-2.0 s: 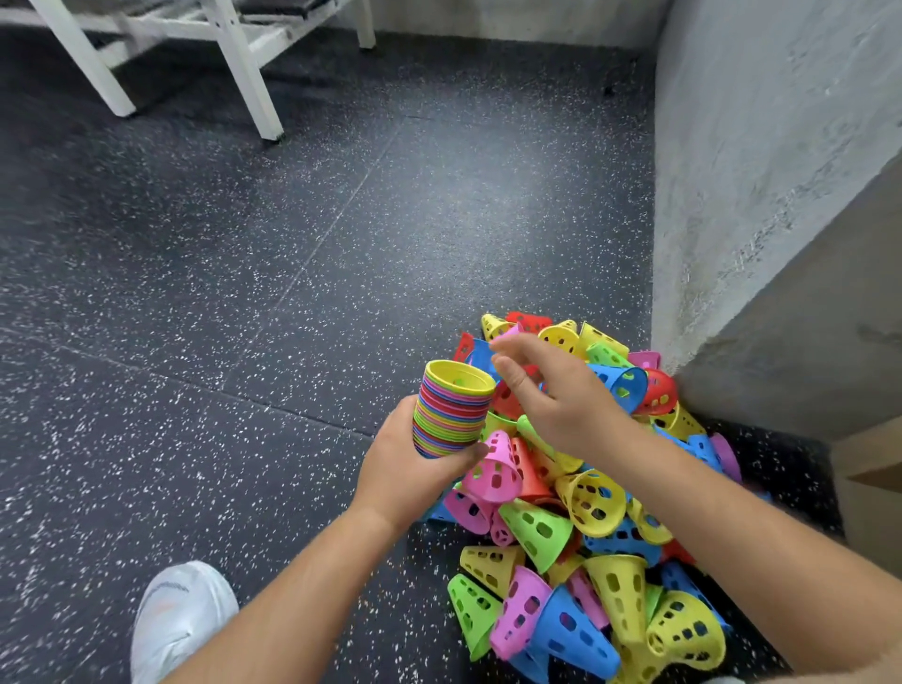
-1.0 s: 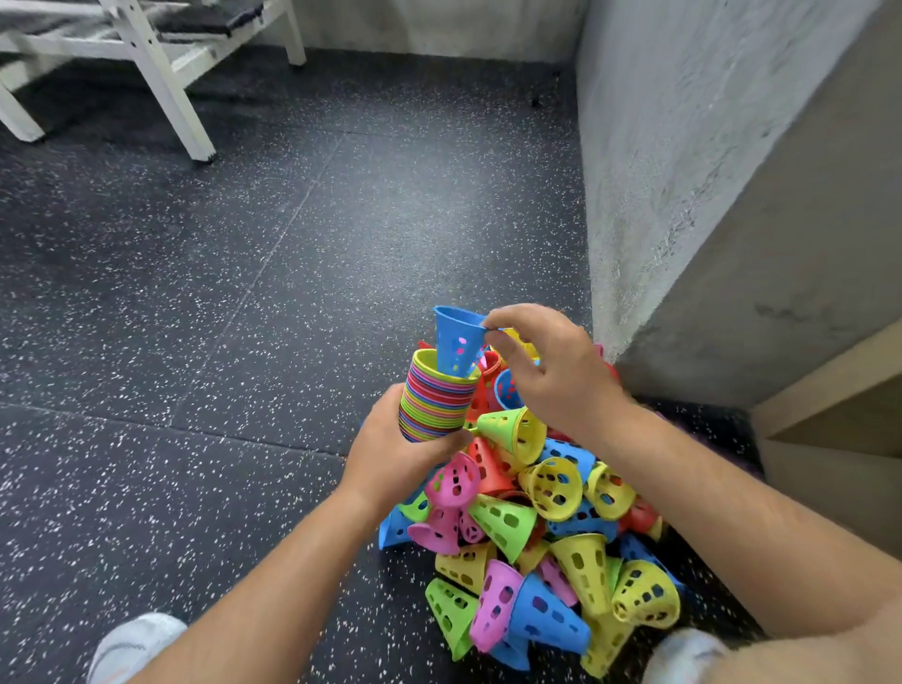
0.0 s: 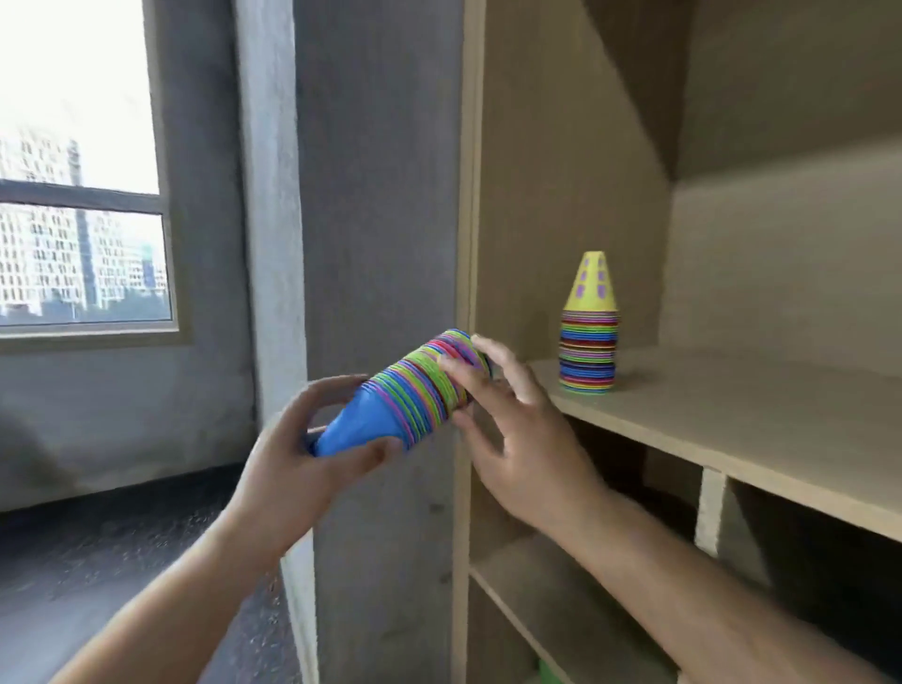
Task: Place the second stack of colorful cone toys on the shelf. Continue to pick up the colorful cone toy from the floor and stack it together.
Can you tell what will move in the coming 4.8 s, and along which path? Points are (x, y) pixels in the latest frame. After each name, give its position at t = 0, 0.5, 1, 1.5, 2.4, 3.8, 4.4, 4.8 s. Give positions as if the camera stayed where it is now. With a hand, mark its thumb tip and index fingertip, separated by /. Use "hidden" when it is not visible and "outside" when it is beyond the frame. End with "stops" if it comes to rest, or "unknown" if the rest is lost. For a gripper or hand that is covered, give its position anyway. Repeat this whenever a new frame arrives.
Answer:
tall stack of colorful cones: (403, 396) (622, 333) (637, 326) (621, 330) hidden hidden hidden hidden
left hand: (399, 461)/(371, 391) (630, 310)/(588, 292) (605, 361)/(598, 322) (506, 428)/(514, 385) outside outside outside outside
right hand: (458, 415)/(448, 353) (606, 367)/(642, 317) (622, 367)/(647, 294) (521, 416)/(509, 377) outside outside outside outside

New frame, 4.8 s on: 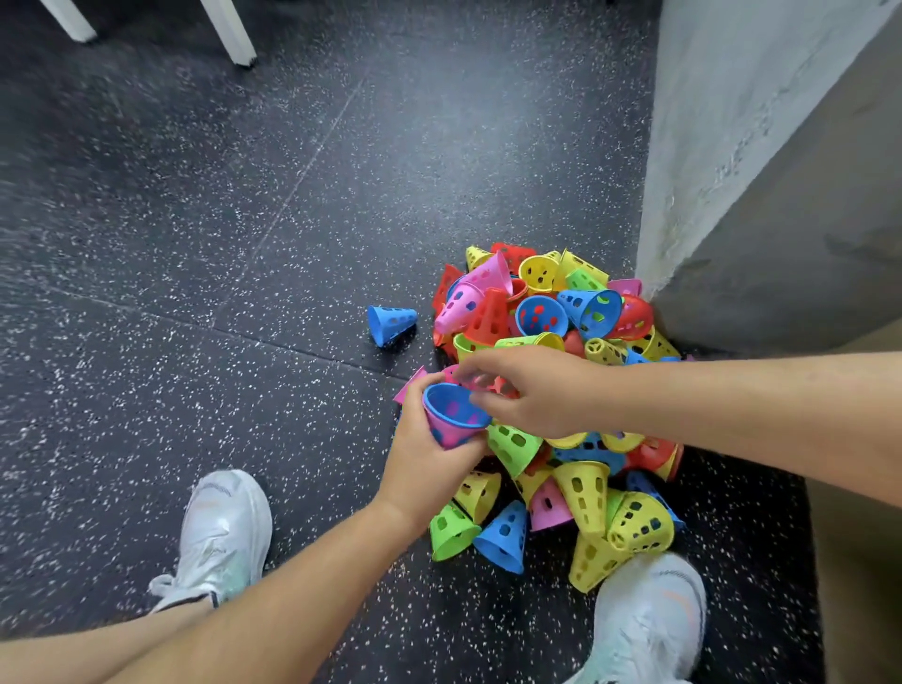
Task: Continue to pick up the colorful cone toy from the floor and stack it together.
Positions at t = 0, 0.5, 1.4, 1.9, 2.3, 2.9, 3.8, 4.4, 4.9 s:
cone stack with pink base: (454, 422) (413, 396) (374, 346) (350, 350) (357, 342) (414, 291) (447, 303) (431, 299) (416, 289)
blue cone: (454, 405) (414, 383) hidden hidden hidden hidden hidden hidden hidden
pink cone: (461, 391) (463, 388) (372, 337) (351, 345) (359, 338) hidden hidden hidden hidden
blue cone: (390, 324) (390, 324) (390, 324) (378, 326) (378, 291) (420, 285) (452, 301) (435, 297) hidden
pink cone: (488, 276) (488, 276) (488, 276) (488, 276) hidden hidden (488, 281) (460, 245) (421, 286)
left hand: (483, 440)/(454, 380) (440, 416)/(411, 361) (396, 367)/(362, 319) (373, 363)/(343, 333) (381, 359)/(350, 327) (443, 302)/(399, 261) (467, 327)/(442, 277) (460, 315)/(424, 274) (454, 288)/(410, 265)
right hand: (469, 393)/(452, 377) (481, 379)/(461, 374) (362, 357)/(373, 315) (403, 327)/(362, 324) (383, 284)/(380, 284) (439, 251)/(434, 249) (475, 279)/(487, 268) (483, 224)/(486, 230) (441, 268)/(439, 271)

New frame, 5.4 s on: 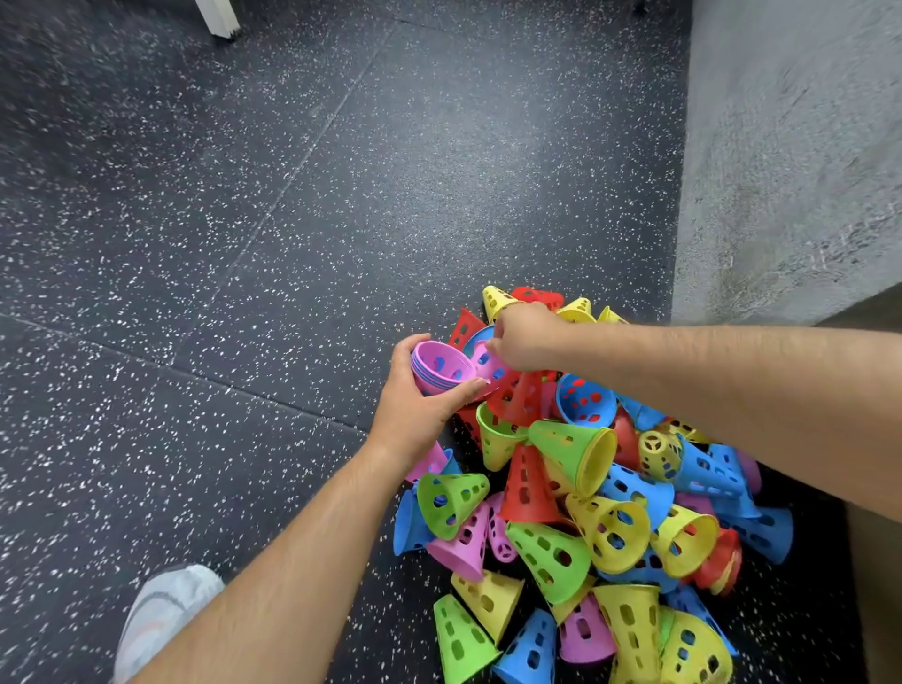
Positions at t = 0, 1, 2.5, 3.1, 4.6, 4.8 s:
cone stack with pink base: (441, 369) (465, 379) (529, 431) (523, 481) (532, 413) (526, 414)
pink cone: (489, 365) (465, 371) hidden hidden hidden hidden
red cone: (519, 396) (519, 396) (547, 402) (531, 475) hidden hidden
green and yellow nested cones: (574, 454) (574, 454) (574, 454) (568, 451) (525, 395) (519, 397)
left hand: (484, 388)/(436, 341) (504, 400)/(459, 359) (584, 460)/(533, 397) (574, 526)/(522, 447) (573, 451)/(531, 393) (567, 452)/(525, 396)
right hand: (486, 340)/(507, 341) (505, 369)/(500, 354) (572, 398)/(571, 417) (627, 487)/(599, 477) (563, 423)/(579, 410) (563, 422)/(571, 416)

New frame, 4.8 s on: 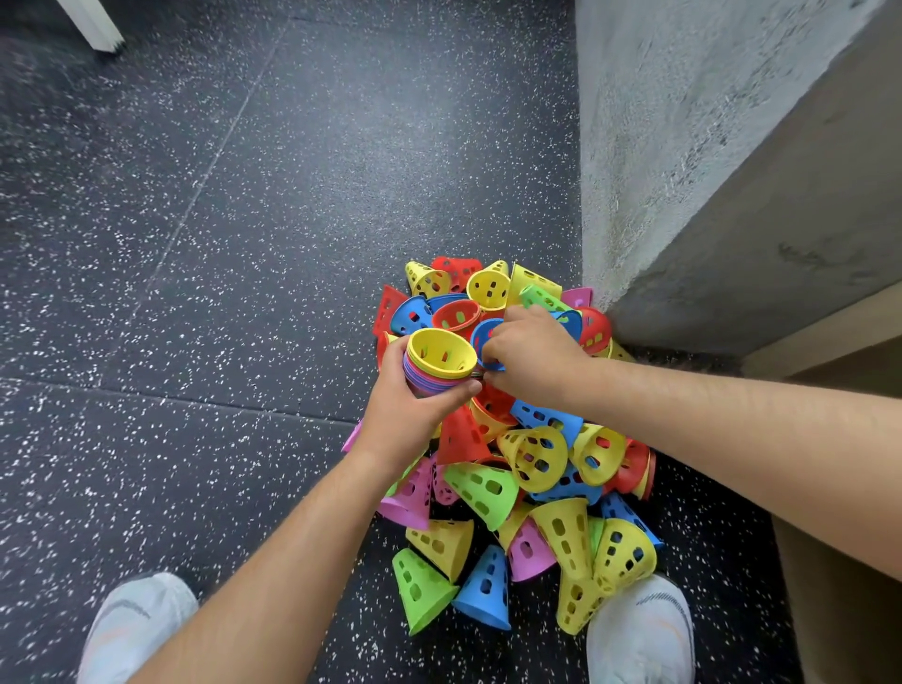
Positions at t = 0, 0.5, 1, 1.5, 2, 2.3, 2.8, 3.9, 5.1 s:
cone stack with pink base: (438, 362) (461, 355) (509, 336) (502, 342) (497, 340) (506, 341) (500, 340) (484, 386) (519, 431)
green and yellow nested cones: (441, 354) (463, 344) hidden hidden hidden hidden hidden hidden hidden
red and blue nested cones: (489, 343) (505, 266) (516, 323) (509, 330) hidden hidden hidden hidden hidden
blue cone: (567, 324) (567, 324) (567, 324) (552, 323) (525, 316) (517, 326) (510, 327) hidden hidden
green cone: (543, 299) (543, 299) (543, 299) (543, 299) (543, 299) (543, 299) (548, 315) (493, 376) (534, 425)
yellow cone: (534, 458) (534, 458) (534, 458) (534, 458) (534, 458) (534, 458) (534, 458) (534, 458) (577, 377)
left hand: (478, 389)/(436, 347) (501, 380)/(459, 338) (550, 370)/(505, 320) (539, 376)/(502, 325) (538, 373)/(501, 322) (544, 372)/(507, 325) (534, 372)/(500, 326) (525, 423)/(480, 373) (548, 476)/(519, 406)
right hand: (479, 368)/(488, 362) (545, 258)/(540, 251) (572, 315)/(571, 300) (526, 346)/(564, 305) (506, 330)/(508, 292) (571, 291)/(584, 309) (566, 312)/(590, 334) (547, 376)/(535, 360) (619, 365)/(611, 356)

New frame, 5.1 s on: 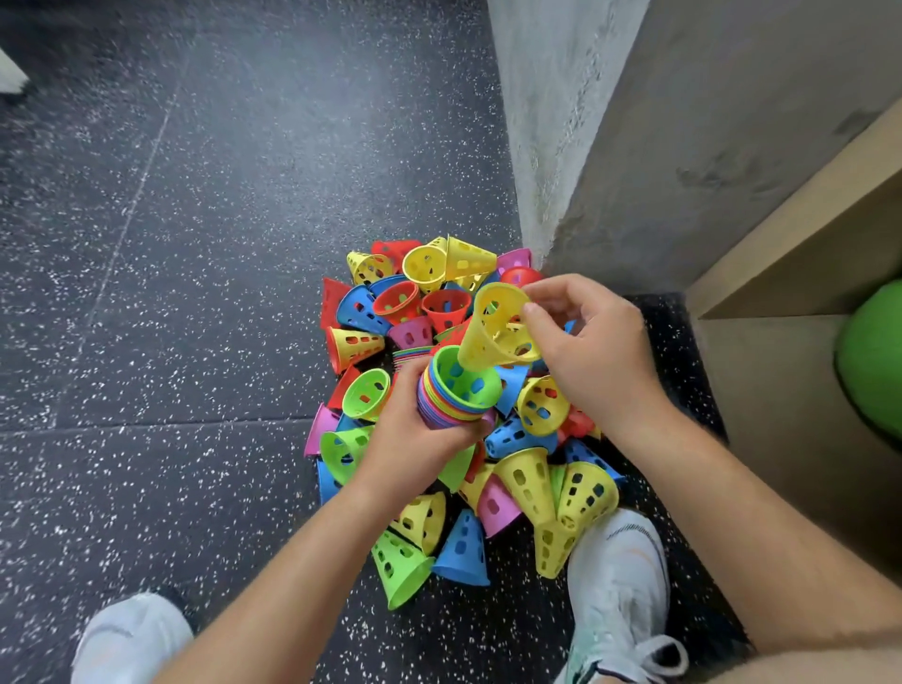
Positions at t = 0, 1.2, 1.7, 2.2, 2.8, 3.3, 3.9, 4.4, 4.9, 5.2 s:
cone stack with pink base: (457, 389) (477, 328) (464, 317) (455, 244) (390, 234) (403, 262) (410, 258) (413, 259) (408, 268) (418, 241)
yellow cone: (498, 326) (472, 306) (457, 295) hidden hidden hidden hidden hidden hidden hidden
red cone: (397, 302) (402, 299) (401, 296) (418, 189) (387, 213) (401, 258) (408, 256) (409, 255) hidden hidden
red cone: (333, 302) (333, 302) (333, 302) (333, 302) (333, 302) (333, 302) (338, 301) (340, 250) (354, 204) (401, 202)
left hand: (489, 426)/(454, 365) (412, 308)/(397, 301) (397, 294)/(388, 302) (407, 144)/(393, 164) (379, 205)/(374, 221) (338, 248)/(331, 260) (341, 290)/(327, 296) (333, 244)/(325, 255) (347, 200)/(346, 211) (400, 217)/(406, 240)
right hand: (531, 306)/(522, 299) (453, 370)/(489, 301) (446, 362)/(470, 294) (443, 306)/(460, 233) (377, 287)/(397, 229) (395, 304)/(411, 252) (402, 299)/(421, 250) (403, 299)/(421, 254) (401, 313)/(415, 267) (407, 283)/(424, 233)

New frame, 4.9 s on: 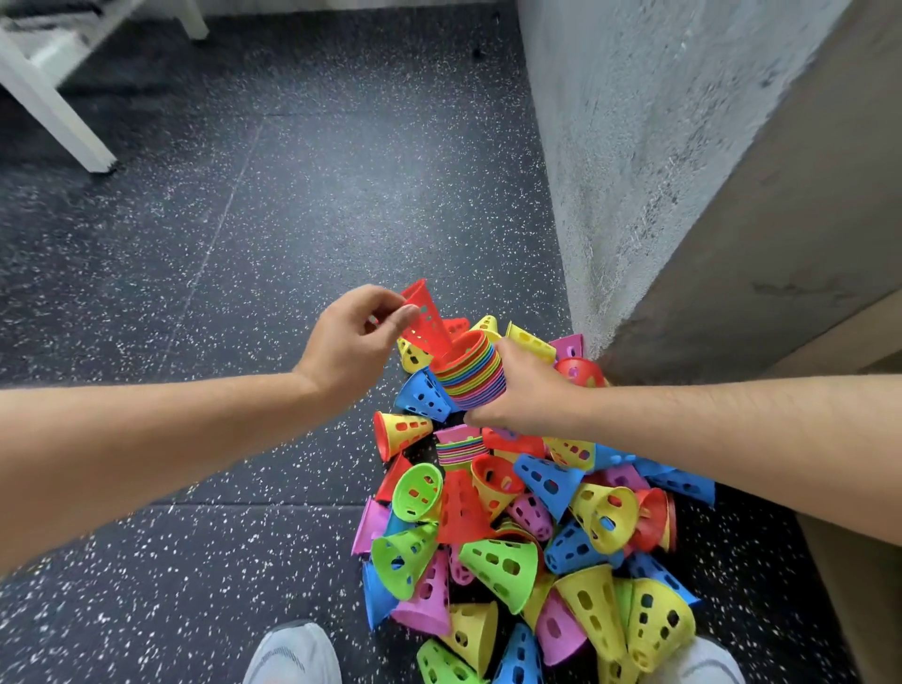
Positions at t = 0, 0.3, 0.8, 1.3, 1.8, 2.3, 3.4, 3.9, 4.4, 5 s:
cone stack with pink base: (469, 371) (480, 345) (495, 330) (508, 326) (517, 322) (515, 329) (515, 325) (531, 306) (548, 305) (557, 316)
red cone: (424, 319) (468, 314) (494, 316) (506, 315) (514, 311) (514, 312) hidden hidden hidden hidden
yellow cone: (413, 354) (415, 353) (418, 351) (421, 350) (429, 297) (459, 268) (510, 311) (529, 294) (546, 295) hidden
red cone: (446, 330) (446, 330) (446, 330) (446, 330) (446, 330) (446, 330) hidden (449, 318) (467, 277) (560, 279)
left hand: (415, 310)/(413, 320) (470, 334)/(468, 345) (471, 279)/(476, 284) (411, 354)/(408, 337) (422, 280)/(424, 275) (466, 246)/(482, 242) (522, 294)/(539, 282) (439, 308)/(411, 324) (448, 276)/(448, 281) (536, 275)/(532, 277)
right hand: (463, 421)/(475, 368) (469, 389)/(485, 336) (468, 367)/(497, 310) (480, 362)/(506, 307) (491, 360)/(516, 304) (493, 378)/(514, 313) (489, 360)/(515, 299) (507, 340)/(536, 292) (523, 340)/(552, 291) (526, 352)/(559, 299)

